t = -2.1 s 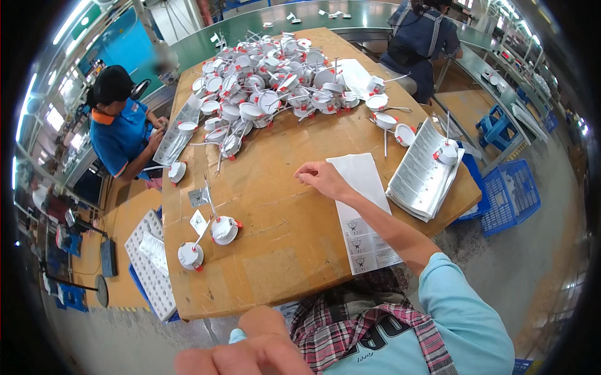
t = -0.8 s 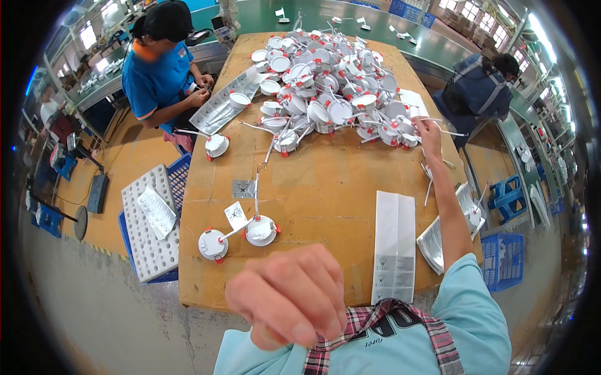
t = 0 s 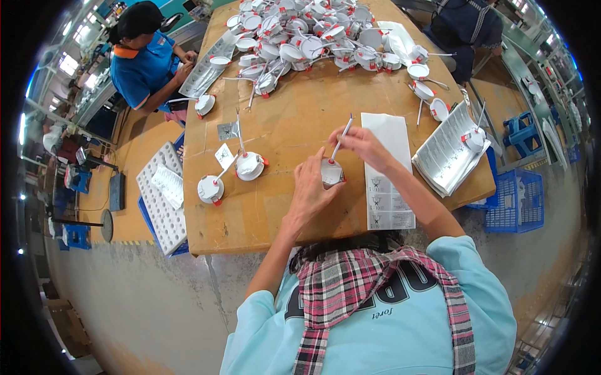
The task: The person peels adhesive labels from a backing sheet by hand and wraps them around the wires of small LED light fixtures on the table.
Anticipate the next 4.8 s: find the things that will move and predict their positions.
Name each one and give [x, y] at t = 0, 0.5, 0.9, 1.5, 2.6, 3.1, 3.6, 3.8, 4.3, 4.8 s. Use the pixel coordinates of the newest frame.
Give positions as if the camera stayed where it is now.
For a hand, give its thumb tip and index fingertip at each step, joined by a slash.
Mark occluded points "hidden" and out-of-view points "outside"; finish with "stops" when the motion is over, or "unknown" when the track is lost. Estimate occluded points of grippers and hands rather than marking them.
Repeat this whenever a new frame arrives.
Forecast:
white round LED fixture with red clips and wire: [331, 172] [328, 180] [328, 177] [315, 168] stops
white label backing sheet: [388, 172] [388, 172] [388, 172] [388, 172] [380, 169] [377, 167] [382, 166] [377, 160] [384, 166] [384, 166]
silver printed adhesive label: [387, 185] [387, 185] [387, 185] [387, 185] [382, 187] [381, 182] [380, 177] [409, 164] [407, 155] [361, 146]
left hand: [343, 185]/[325, 152] [340, 192]/[323, 166] [337, 191]/[322, 163] [325, 179]/[306, 154] [361, 175]/[367, 181] [359, 170]/[365, 178] [361, 166]/[363, 179] [356, 164]/[349, 171] [393, 159]/[381, 147] [344, 150]/[344, 147]
right hand: [340, 140]/[332, 144] [350, 107]/[330, 113] [337, 119]/[324, 125] [364, 134]/[362, 128] [380, 185]/[380, 175] [374, 179]/[378, 173] [378, 182]/[384, 177] [415, 169]/[421, 166] [401, 148]/[405, 143] [374, 147]/[375, 149]

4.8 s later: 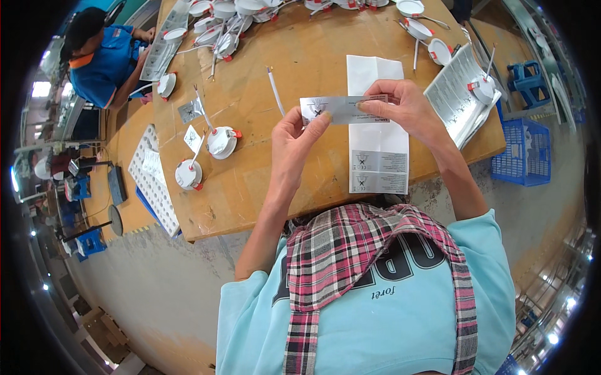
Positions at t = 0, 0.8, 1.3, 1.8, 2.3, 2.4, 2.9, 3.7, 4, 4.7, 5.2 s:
white round LED fixture with red clips and wire: [294, 133] [294, 133] [294, 133] [294, 133] [294, 133] [294, 133] [292, 121] [272, 113] stops
silver printed adhesive label: [344, 110] [285, 97] [282, 93] [280, 93] [286, 93] [286, 93] [297, 84] [295, 94] [292, 99] [288, 90] [291, 85]
left hand: [323, 116]/[325, 109] [274, 97]/[275, 100] [270, 94]/[272, 95] [269, 95]/[270, 95] [277, 92]/[281, 89] [279, 91]/[284, 88] [313, 133]/[283, 107] [280, 97]/[287, 82] [307, 85]/[321, 78] [286, 83]/[292, 82] [281, 83]/[287, 83]
right hand: [363, 107]/[365, 108] [302, 91]/[307, 91] [297, 86]/[298, 82] [296, 87]/[297, 82] [293, 85]/[298, 78] [288, 90]/[296, 87] [299, 79]/[311, 79] [300, 86]/[307, 84] [301, 91]/[303, 87] [305, 84]/[307, 84] [308, 77]/[305, 73]

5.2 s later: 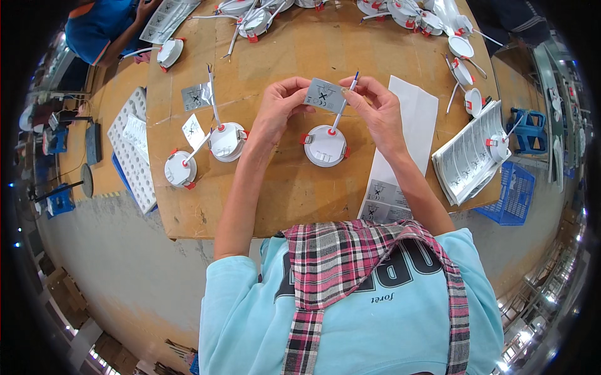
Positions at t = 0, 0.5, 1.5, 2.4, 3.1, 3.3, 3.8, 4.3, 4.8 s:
silver printed adhesive label: [325, 96] [326, 94] [329, 92] [339, 96] [320, 91] [316, 88] [324, 87] [320, 90] [319, 88]
right hand: [346, 93]/[342, 86] [347, 92]/[344, 84] [351, 87]/[347, 83] [354, 107]/[358, 112] [380, 115]/[373, 118] [373, 79]/[362, 85] [339, 71]/[340, 76] [336, 79]/[342, 82] [332, 81]/[341, 79]

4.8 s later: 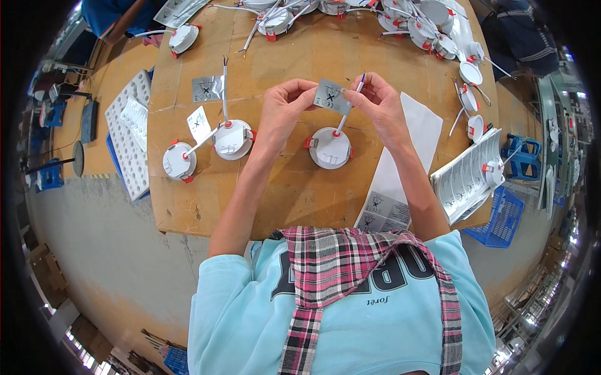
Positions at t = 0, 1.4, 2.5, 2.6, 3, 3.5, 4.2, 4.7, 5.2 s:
silver printed adhesive label: [332, 97] [343, 105] [334, 92] [334, 93] [331, 92] [333, 92] [336, 91] [334, 93] [329, 98]
left hand: [317, 89]/[323, 91] [329, 95]/[330, 97] [319, 83]/[322, 86] [317, 83]/[320, 86] [315, 84]/[320, 85] [314, 84]/[321, 87] [297, 71]/[314, 85] [320, 90]/[317, 96] [317, 86]/[319, 89]
right hand: [346, 92]/[355, 91] [353, 103]/[359, 109] [352, 80]/[344, 81] [352, 82]/[347, 84] [349, 83]/[347, 87] [349, 82]/[347, 87] [353, 83]/[351, 86] [352, 83]/[349, 86] [344, 97]/[343, 85]

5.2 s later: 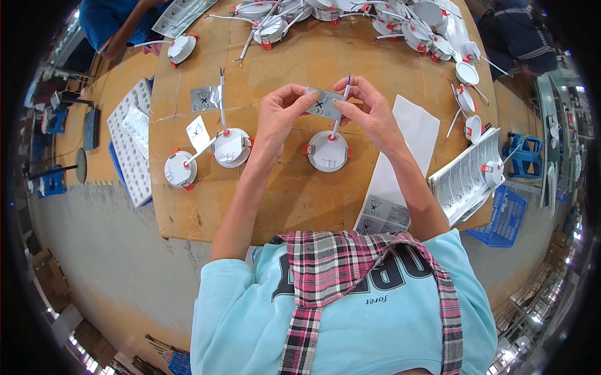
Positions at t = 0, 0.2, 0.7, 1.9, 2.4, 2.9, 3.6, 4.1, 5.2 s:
white round LED fixture with red clips and wire: [328, 151] [328, 151] [328, 151] [328, 151] [328, 151] [342, 135] [353, 174] [327, 163] [338, 169]
silver printed adhesive label: [324, 104] [323, 104] [326, 107] [332, 108] [326, 108] [347, 87] [381, 118] [370, 109] [376, 113]
left hand: [313, 93]/[314, 96] [310, 94]/[312, 100] [308, 90]/[315, 90] [318, 99]/[322, 101] [314, 98]/[319, 101] [352, 148]/[340, 112] [345, 154]/[372, 151] [311, 130]/[359, 134] [318, 138]/[368, 140]
right hand: [338, 103]/[338, 91] [339, 103]/[339, 92] [343, 104]/[340, 91] [338, 116]/[340, 113] [340, 110]/[336, 110] [369, 95]/[361, 96] [381, 97]/[372, 96] [399, 95]/[377, 94] [373, 124]/[360, 118]

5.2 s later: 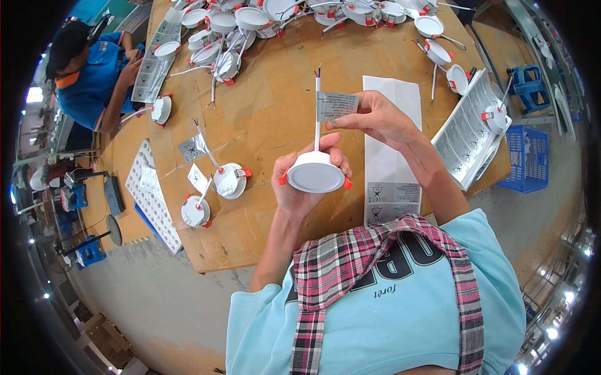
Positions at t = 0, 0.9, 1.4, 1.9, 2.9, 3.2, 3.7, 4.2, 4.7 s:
white round LED fixture with red clips and wire: [316, 173] [282, 150] [238, 146] stops
white label backing sheet: [393, 151] [393, 151] [393, 151] [393, 151] [393, 151] [385, 152] [383, 143] [380, 132] [382, 130]
silver printed adhesive label: [337, 107] [261, 104] [208, 110] stops
white round LED fixture with red clips and wire: [457, 80] [457, 80] [458, 79] [457, 89] [270, 117] stops
white round LED fixture with red clips and wire: [437, 53] [437, 53] [437, 53] [422, 74] [403, 56] stops
left hand: [290, 151]/[337, 136] [276, 146]/[283, 125] [309, 142]/[292, 117] [362, 153]/[358, 127] [357, 175]/[345, 152] [365, 170]/[354, 151] [364, 162]/[352, 143] [364, 156]/[354, 138] [365, 155]/[356, 136]
right hand: [338, 118]/[326, 116] [366, 110]/[356, 102] [454, 89]/[463, 80] [472, 93]/[464, 100] [402, 165]/[398, 158] [394, 173]/[394, 166] [378, 176]/[383, 169] [379, 170]/[385, 165] [381, 169]/[385, 165]

